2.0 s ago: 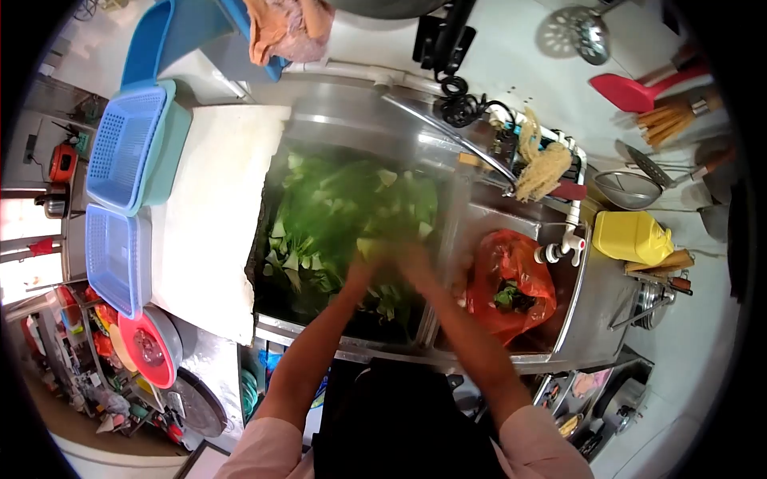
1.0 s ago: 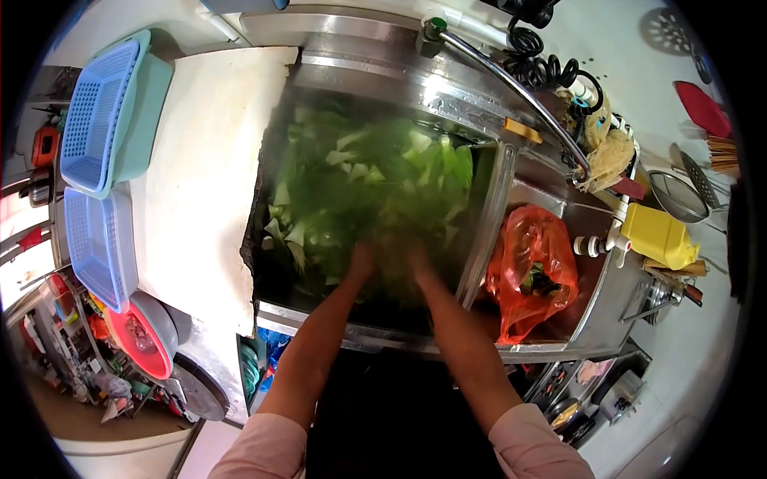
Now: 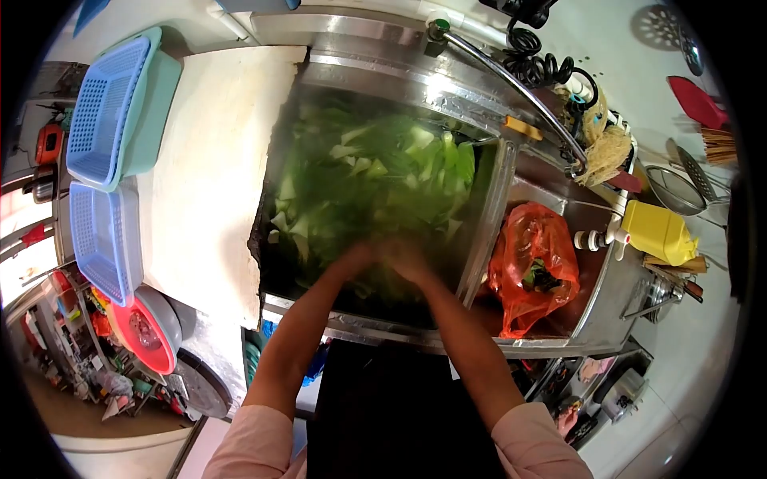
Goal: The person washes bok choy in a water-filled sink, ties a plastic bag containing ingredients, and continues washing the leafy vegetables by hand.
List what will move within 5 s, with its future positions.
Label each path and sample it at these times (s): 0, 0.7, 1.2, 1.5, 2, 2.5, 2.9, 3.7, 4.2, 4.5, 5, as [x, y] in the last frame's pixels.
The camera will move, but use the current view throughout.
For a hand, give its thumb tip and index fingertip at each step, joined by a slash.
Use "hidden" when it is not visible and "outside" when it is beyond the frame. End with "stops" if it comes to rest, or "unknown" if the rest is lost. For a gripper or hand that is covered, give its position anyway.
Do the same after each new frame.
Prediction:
right hand: [384, 253]/[386, 244] [380, 260]/[390, 244] [394, 261]/[399, 260] [395, 254]/[396, 249] [395, 249]/[398, 237] [405, 247]/[412, 245] [384, 252]/[387, 246] [391, 257]/[389, 252] [383, 255]/[389, 252] [390, 248]/[389, 246] [390, 254]/[392, 250]

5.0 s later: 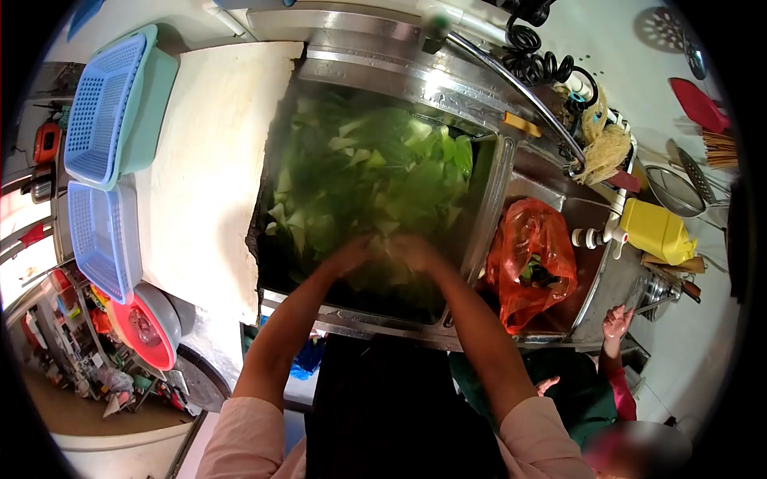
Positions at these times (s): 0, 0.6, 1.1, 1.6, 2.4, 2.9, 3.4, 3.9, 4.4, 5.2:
red plastic bag of ingredients: [531, 262] [531, 262] [531, 262] [540, 271] [576, 319] [597, 456] hidden hidden outside outside
bunch of bok choy leaves: [383, 249] [387, 247] [386, 241] [363, 260] [363, 260] [363, 260] hidden hidden hidden hidden
left hand: [385, 252]/[386, 243] [384, 243]/[376, 236] [397, 240]/[391, 217] [481, 300]/[488, 279] [546, 364]/[541, 354] outside unknown
right hand: [388, 249]/[390, 245] [403, 240]/[402, 233] [450, 251]/[452, 233] [522, 265]/[524, 260] [592, 310]/[598, 307] [650, 422]/[649, 423] unknown

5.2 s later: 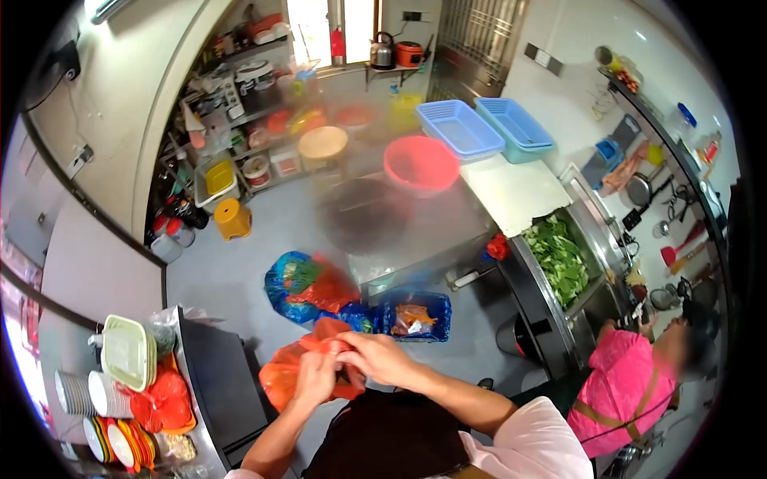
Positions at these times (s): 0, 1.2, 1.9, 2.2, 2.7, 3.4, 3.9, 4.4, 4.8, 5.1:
red plastic bag of ingredients: [306, 365] [233, 350] [113, 230] [129, 201] [151, 175] [174, 137] [213, 121] [228, 107] [220, 118] [207, 122]
left hand: [334, 347]/[341, 362] [247, 334]/[248, 327] [100, 213]/[108, 217] [107, 210]/[113, 219] [149, 165]/[144, 170] [182, 143]/[187, 141] [210, 121]/[211, 125] [221, 112]/[224, 111] [214, 117]/[217, 110] [211, 117]/[212, 115]
right hand: [343, 354]/[340, 339] [260, 338]/[252, 330] [129, 170]/[127, 179] [145, 149]/[143, 157] [156, 166]/[156, 165] [176, 121]/[179, 117] [208, 123]/[216, 118] [226, 112]/[230, 112] [223, 127]/[226, 124] [218, 121]/[219, 122]

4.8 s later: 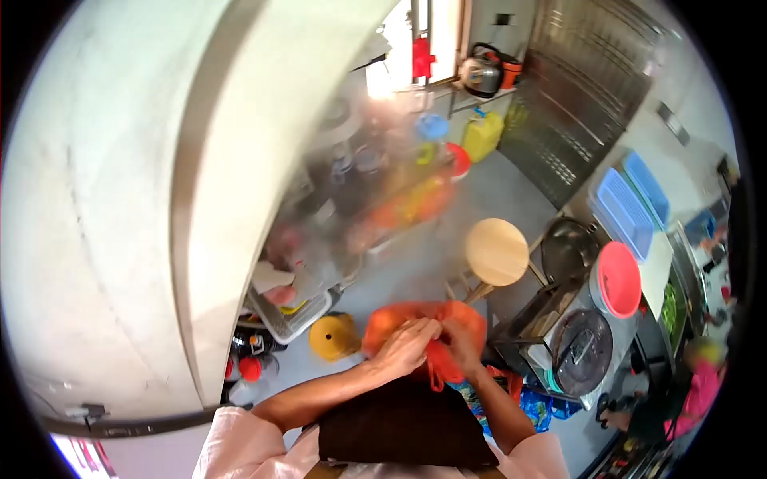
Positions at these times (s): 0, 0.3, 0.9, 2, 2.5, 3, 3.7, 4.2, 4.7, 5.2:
red plastic bag of ingredients: [425, 333] [408, 345] [425, 356] [415, 329] [413, 303] [398, 323] [374, 312] [369, 300] [363, 300] [365, 293]
left hand: [424, 347]/[433, 335] [416, 350]/[420, 344] [419, 381]/[423, 376] [440, 337]/[444, 327] [429, 296]/[430, 295] [397, 300]/[396, 300] [368, 300]/[366, 302] [354, 288]/[359, 286] [348, 283]/[350, 283] [357, 284]/[359, 285]
right hand: [432, 342]/[433, 332] [431, 347]/[422, 338] [438, 368]/[432, 364] [456, 329]/[455, 323] [447, 291]/[451, 287] [450, 368]/[452, 363] [436, 377]/[436, 378] [435, 346]/[433, 347] [429, 345]/[427, 347] [428, 354]/[426, 355]

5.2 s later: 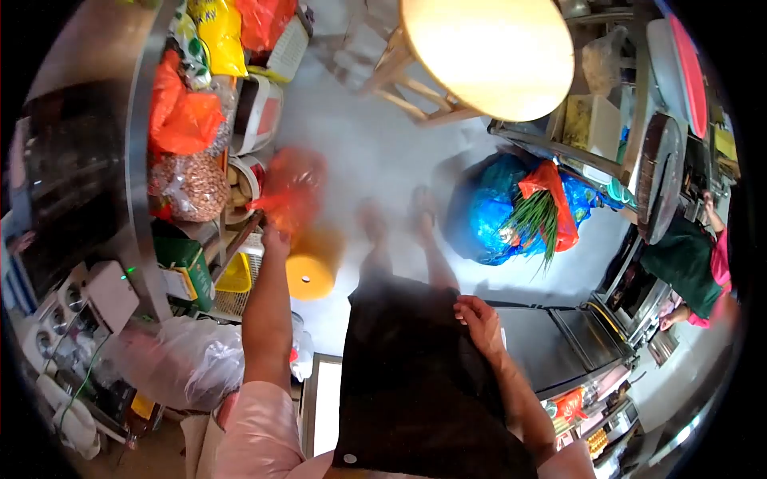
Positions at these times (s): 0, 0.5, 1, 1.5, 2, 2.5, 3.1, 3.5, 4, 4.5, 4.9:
left hand: [272, 218]/[275, 215] [351, 308]/[345, 293] [419, 367]/[411, 362] [436, 361]/[435, 348] [412, 382]/[411, 371] [386, 416]/[387, 411] [381, 414]/[379, 408] [417, 428]/[415, 420] [410, 438]/[406, 429] [408, 444]/[410, 437] [416, 438]/[416, 432]
right hand: [464, 307]/[460, 300] [517, 373]/[514, 365] [514, 396]/[512, 391] [470, 421]/[468, 418] [438, 432]/[437, 429] [429, 432]/[427, 428] [425, 436]/[421, 435] [460, 442]/[458, 439] [445, 438]/[445, 436] stops

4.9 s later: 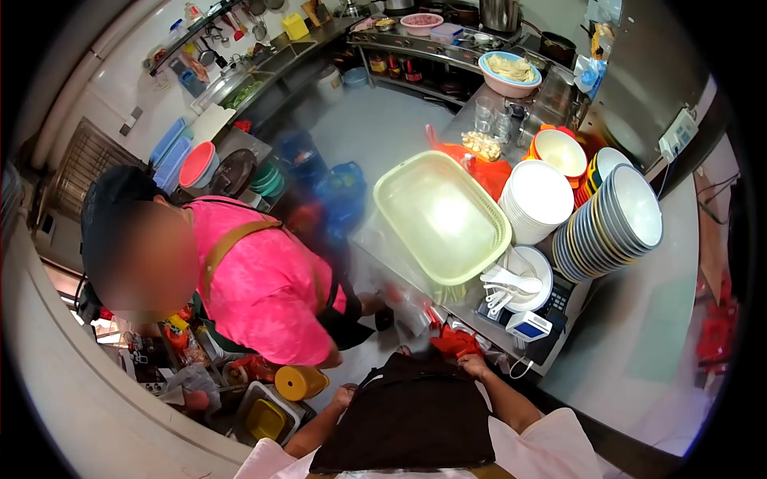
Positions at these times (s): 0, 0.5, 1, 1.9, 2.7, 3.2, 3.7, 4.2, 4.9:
left hand: [359, 387]/[361, 384] [350, 348]/[349, 345] [323, 276]/[324, 275] [328, 174]/[330, 176] [320, 126]/[320, 132] [319, 123]/[322, 129] [286, 90]/[285, 93] [262, 91]/[261, 93] [273, 56]/[273, 59]
right hand: [458, 364]/[457, 363] [420, 350]/[418, 347] [362, 292]/[362, 291] [329, 150]/[331, 151] [376, 77]/[375, 79] [338, 54]/[338, 56] [296, 51]/[296, 54] [269, 56]/[270, 58] [280, 77]/[278, 77]

